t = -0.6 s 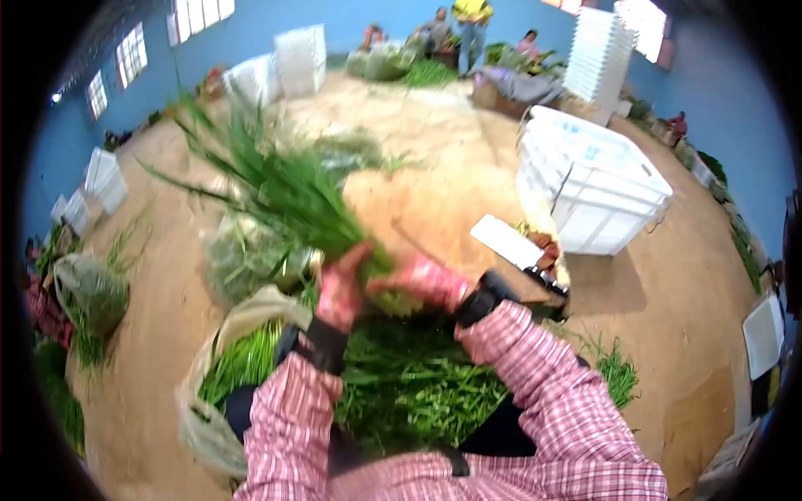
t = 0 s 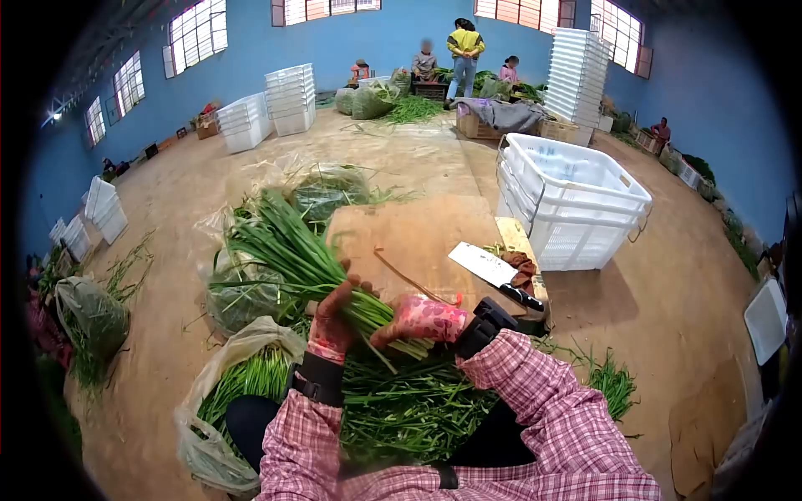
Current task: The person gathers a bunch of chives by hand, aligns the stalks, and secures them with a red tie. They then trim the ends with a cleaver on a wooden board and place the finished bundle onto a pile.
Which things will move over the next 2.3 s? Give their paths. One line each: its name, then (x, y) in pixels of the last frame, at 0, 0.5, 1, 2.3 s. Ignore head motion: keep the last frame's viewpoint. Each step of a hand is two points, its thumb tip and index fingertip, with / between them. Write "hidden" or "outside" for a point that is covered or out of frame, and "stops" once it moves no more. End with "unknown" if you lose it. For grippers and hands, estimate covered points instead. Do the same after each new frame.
bunch of green chives: (313, 273) (285, 308) (283, 318) (273, 319)
left hand: (342, 284)/(348, 262) (276, 290)/(282, 280) (292, 309)/(302, 294) (267, 299)/(279, 290)
right hand: (378, 340)/(390, 332) (405, 295)/(403, 289) (375, 323)/(375, 311) (419, 347)/(418, 348)

